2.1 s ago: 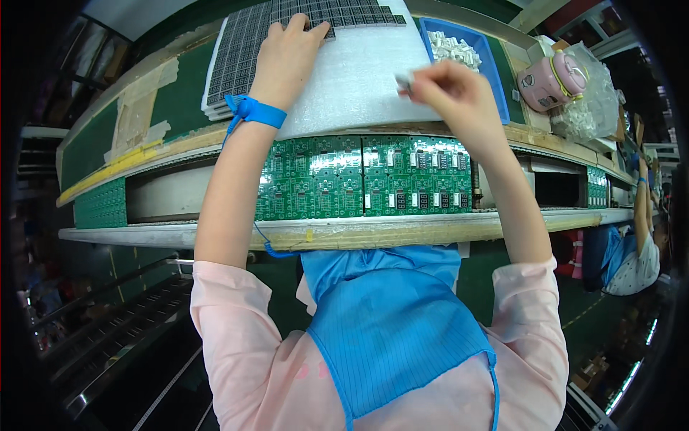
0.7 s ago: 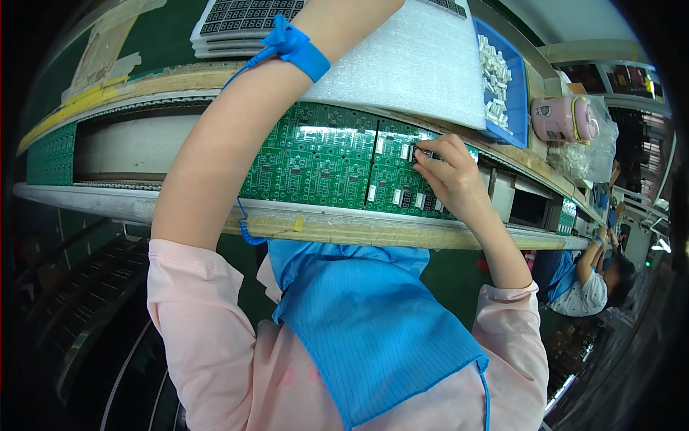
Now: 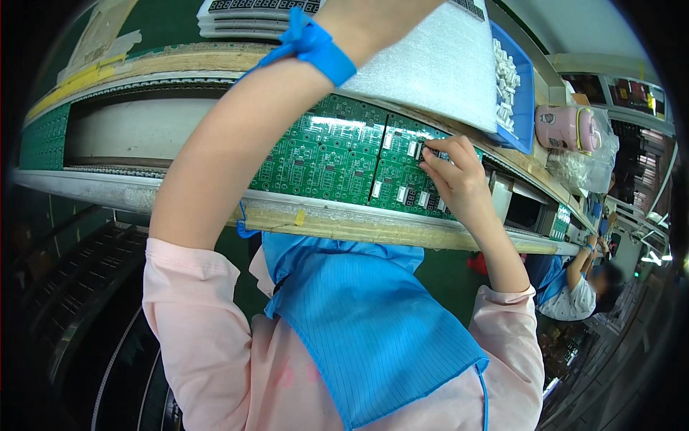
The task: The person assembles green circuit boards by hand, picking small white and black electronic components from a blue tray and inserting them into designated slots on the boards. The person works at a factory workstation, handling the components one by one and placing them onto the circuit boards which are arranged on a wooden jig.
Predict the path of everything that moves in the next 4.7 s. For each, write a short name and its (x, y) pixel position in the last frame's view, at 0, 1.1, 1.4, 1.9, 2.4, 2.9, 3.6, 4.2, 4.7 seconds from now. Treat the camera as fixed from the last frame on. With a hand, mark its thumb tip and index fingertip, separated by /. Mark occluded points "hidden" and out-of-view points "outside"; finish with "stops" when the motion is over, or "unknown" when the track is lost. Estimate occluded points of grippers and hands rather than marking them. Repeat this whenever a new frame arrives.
black three-digit LED display: (424, 152) (426, 156) (426, 156) (420, 150) (416, 150) (412, 151) (399, 145) stops
left hand: outside (386, 197)/(406, 180) (387, 199)/(405, 182) (392, 188)/(405, 173) (394, 188)/(406, 172) (386, 178)/(411, 151) (379, 153)/(396, 149) stops
right hand: (425, 167)/(428, 154) (430, 168)/(429, 155) (430, 170)/(427, 156) (431, 165)/(433, 154) (460, 170)/(453, 151) (455, 217)/(459, 206) (440, 212)/(446, 197) stops

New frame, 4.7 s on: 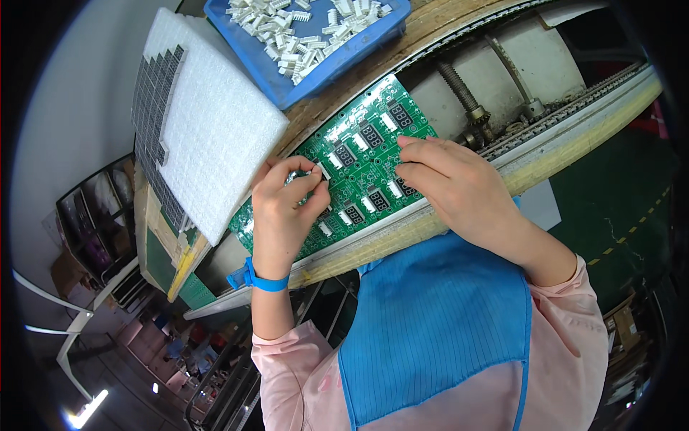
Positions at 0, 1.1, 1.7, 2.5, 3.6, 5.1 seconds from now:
left hand: (320, 184)/(320, 174) (312, 197)/(314, 182) (314, 197)/(315, 182) (321, 195)/(318, 182) (323, 198)/(319, 180) (327, 194)/(325, 181)

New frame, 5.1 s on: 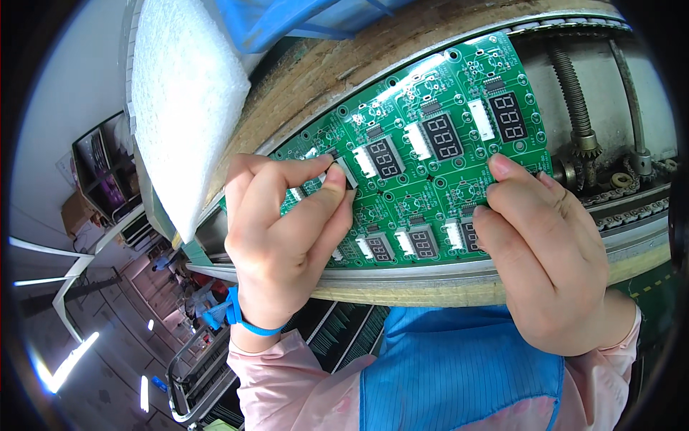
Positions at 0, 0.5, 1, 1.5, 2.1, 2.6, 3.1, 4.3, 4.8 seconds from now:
black three-digit LED display: (332, 177) (456, 124) stops
black three-digit LED display: hidden (327, 216) (618, 217) (480, 196) (302, 186) (309, 184) (319, 179) (372, 159) (383, 152)
green circuit board panel with displays and white connectors: (385, 190) (415, 173) (510, 149) (495, 150) stops
left hand: (340, 198)/(338, 183) (344, 225)/(314, 159) (425, 210)/(424, 174) (404, 263)/(436, 237) (420, 265)/(447, 238) (422, 270)/(447, 237) (423, 272)/(445, 237) (422, 271)/(425, 226) (425, 260)/(432, 225)
right hand: (492, 243)/(491, 216) (524, 221)/(513, 194) (614, 199)/(605, 163) (619, 153)/(608, 109) (470, 150)/(462, 147) (468, 146)/(464, 154) (467, 146)/(461, 161) (471, 152)/(443, 133) (472, 156)/(437, 139)

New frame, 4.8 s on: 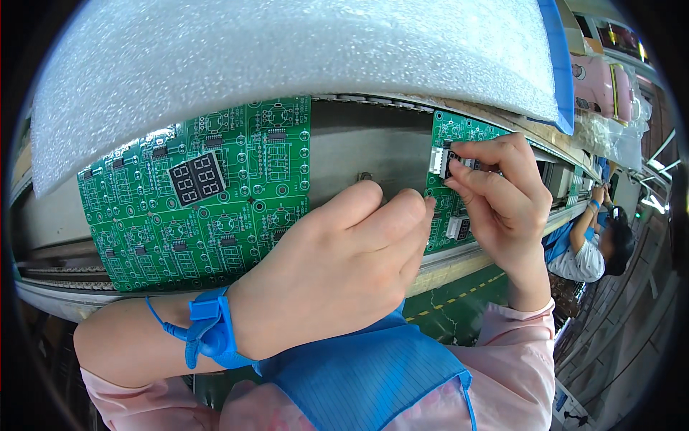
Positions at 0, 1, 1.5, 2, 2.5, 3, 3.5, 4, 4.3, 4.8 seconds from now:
black three-digit LED display: (450, 163) (432, 158) (429, 158) (444, 157) (452, 162) stops
black three-digit LED display: (207, 176) (207, 176) (207, 176) (195, 167) (184, 159) (330, 189) (430, 216) (431, 221) stops
black three-digit LED display: (185, 184) (185, 184) (180, 180) (174, 175) (168, 170) (193, 190) (219, 210) stops
left hand: (386, 260)/(400, 228) (396, 179)/(429, 157) (391, 176)/(414, 164) (402, 197)/(428, 156) (177, 204)/(172, 141) (211, 229)/(208, 217) (216, 258)/(216, 234) (377, 232)/(401, 195) (380, 232)/(392, 203) (369, 236)/(380, 208)
right hand: (453, 182)/(457, 167) (415, 271)/(424, 231) (413, 263)/(419, 233) (406, 260)/(434, 223) (334, 254)/(329, 224) (359, 248)/(341, 219) (436, 234)/(445, 228) (436, 239)/(443, 231) stops

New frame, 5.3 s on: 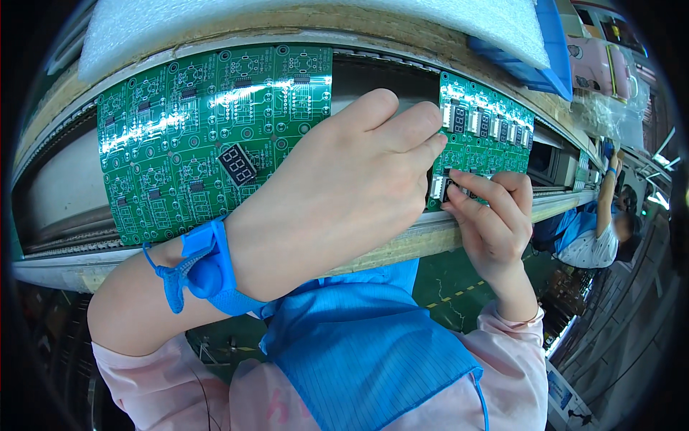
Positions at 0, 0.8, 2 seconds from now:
black three-digit LED display: (450, 191) (443, 187) (436, 186)
green circuit board panel with displays and white connectors: (493, 151) (485, 146) (464, 142)
left hand: (381, 188)/(390, 163) (397, 211)/(435, 181) (401, 205)/(419, 191)
right hand: (448, 203)/(455, 191) (445, 213)/(464, 171) (436, 208)/(462, 166)

